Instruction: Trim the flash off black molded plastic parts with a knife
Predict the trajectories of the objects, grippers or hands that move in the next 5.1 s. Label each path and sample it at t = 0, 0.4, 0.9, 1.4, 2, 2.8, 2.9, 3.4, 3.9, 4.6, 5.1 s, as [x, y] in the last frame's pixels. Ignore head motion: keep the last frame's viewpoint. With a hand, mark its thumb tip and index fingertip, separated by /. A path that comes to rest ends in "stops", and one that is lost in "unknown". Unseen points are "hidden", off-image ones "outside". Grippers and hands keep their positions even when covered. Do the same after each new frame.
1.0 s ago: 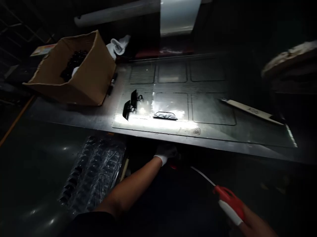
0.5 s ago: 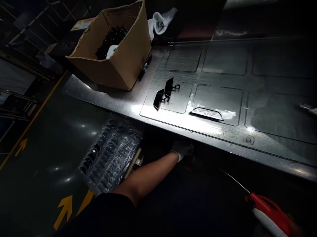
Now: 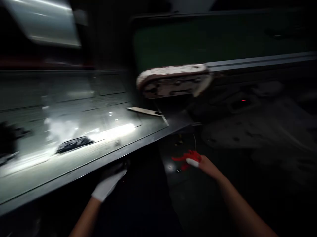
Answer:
red air blow gun: [191, 157] [185, 136] [182, 136] stops
cream utility knife: [145, 111] [145, 111] [145, 111] [145, 111] [146, 110] [146, 109] [147, 110] [115, 118] [93, 124] [111, 126] [140, 109]
black molded plastic part: [120, 167] [136, 185] [89, 184] [77, 179] [77, 127] [82, 127] stops
black molded plastic part: [74, 144] [74, 144] [74, 144] [74, 144] [74, 144] [74, 144] [74, 144] [74, 144] [74, 144] [74, 144] [86, 137]
left hand: [131, 165]/[130, 163] [143, 188]/[142, 176] [96, 187]/[95, 169] [71, 188]/[68, 160] [48, 158]/[45, 148] [44, 158]/[35, 145] [42, 150]/[39, 138] [59, 138]/[62, 135] [55, 138]/[58, 135] [57, 136]/[61, 135] [73, 141]/[87, 138]
right hand: [189, 159]/[188, 158] [176, 135]/[176, 135] [112, 193]/[106, 193] [83, 181]/[81, 180] [90, 122]/[89, 123] [159, 116]/[147, 106] [159, 115]/[147, 107] [122, 124]/[109, 115] [99, 123]/[75, 123] [123, 121]/[100, 123] [157, 117]/[141, 105]

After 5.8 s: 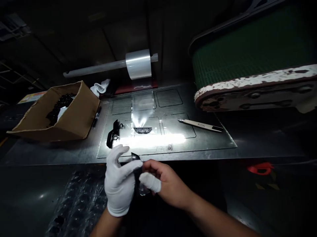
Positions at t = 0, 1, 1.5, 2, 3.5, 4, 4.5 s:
black molded plastic part: [143, 130] [143, 130] [143, 130] [146, 130] hidden hidden [147, 138]
black molded plastic part: [136, 165] [60, 215] hidden hidden hidden hidden hidden
left hand: [135, 165]/[142, 164] [58, 204]/[59, 207] [60, 195]/[61, 197] [143, 135]/[145, 134] unknown
right hand: [142, 178]/[142, 174] [152, 186]/[142, 183] [166, 173]/[168, 175] [171, 166]/[171, 164] unknown

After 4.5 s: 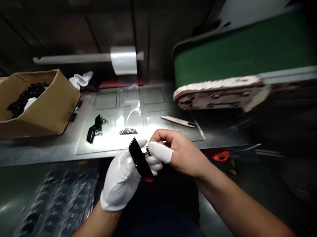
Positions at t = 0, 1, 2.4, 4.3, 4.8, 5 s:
cream utility knife: [178, 121] [178, 121] [178, 121] [173, 122] [138, 167] [141, 170]
black molded plastic part: [141, 159] [137, 169] [141, 172] hidden [127, 170] [127, 172]
left hand: [130, 155]/[142, 142] [133, 164]/[144, 157] [145, 176]/[147, 164] unknown
right hand: [145, 146]/[152, 150] [145, 161]/[146, 164] [145, 166]/[144, 167] [173, 120]/[173, 119] [141, 168]/[134, 165] [139, 184]/[135, 168]

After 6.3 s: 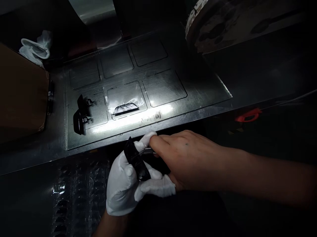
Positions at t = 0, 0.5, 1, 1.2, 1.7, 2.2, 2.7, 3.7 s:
cream utility knife: [150, 151] [154, 153] [162, 150] [168, 148] [229, 138] [204, 135] [165, 143] [155, 141]
black molded plastic part: [137, 160] [141, 158] [148, 154] [155, 151] [173, 146] [161, 153] [149, 168] [144, 167]
left hand: [126, 163]/[143, 143] [135, 160]/[149, 143] [143, 154]/[153, 140] [151, 151]/[161, 136] [169, 146]/[179, 134] [158, 153]/[167, 138] [149, 175]/[159, 155] [144, 163]/[157, 155]
right hand: [143, 189]/[155, 154] [152, 180]/[160, 154] [158, 174]/[163, 151] [161, 173]/[168, 150] [216, 149]/[196, 151] [197, 144]/[184, 128] [194, 142]/[161, 131] [170, 135]/[161, 139]

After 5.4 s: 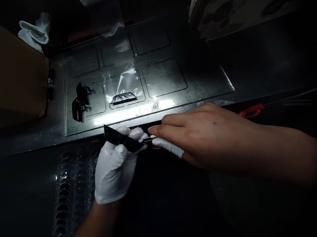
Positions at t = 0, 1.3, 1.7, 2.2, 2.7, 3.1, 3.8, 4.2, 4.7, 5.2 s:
red air blow gun: [252, 111] [252, 111] [252, 111] [261, 108] [213, 164] [202, 148] [265, 156] [261, 112] [248, 112] [248, 112]
cream utility knife: [152, 138] [175, 96] [197, 76] [206, 76] stops
black molded plastic part: [123, 139] [112, 143] [120, 136] [170, 145] [161, 135] [164, 136] [170, 137] [151, 135] [133, 132] [123, 138]
left hand: [125, 141]/[126, 130] [107, 146]/[109, 132] [118, 135]/[120, 123] [179, 145]/[176, 141] [157, 130]/[159, 131] [155, 131]/[156, 132] [172, 142]/[170, 136] [149, 136]/[155, 124] [125, 133]/[131, 119] [126, 138]/[123, 123]
right hand: [167, 138]/[153, 138] [184, 104]/[164, 93] [211, 85]/[204, 67] [236, 109]/[230, 104] [211, 167]/[210, 166] [199, 155]/[204, 158] [248, 157]/[246, 154] [233, 114]/[241, 123] [190, 130]/[187, 126] [136, 143]/[129, 142]

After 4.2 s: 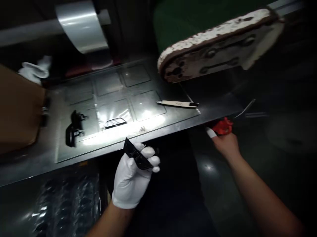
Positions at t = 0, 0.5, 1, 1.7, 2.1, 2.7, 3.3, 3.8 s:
red air blow gun: [222, 127] [214, 127] stops
cream utility knife: [178, 103] [178, 103] [178, 103] hidden hidden [175, 105] [124, 109] [119, 112]
black molded plastic part: [137, 155] [122, 154] [113, 159] [112, 114] stops
left hand: [133, 158]/[138, 147] [114, 158]/[118, 145] [115, 159]/[113, 145] [95, 145]/[93, 134] [97, 146]/[94, 133] [92, 144]/[85, 131] [97, 119]/[98, 117] [96, 119]/[100, 117]
right hand: [205, 129]/[213, 136] [171, 146]/[169, 142] [124, 163]/[118, 163] [119, 106]/[119, 107] [117, 107]/[118, 109] [184, 108]/[174, 101] [133, 107]/[122, 105] [130, 105]/[117, 110]

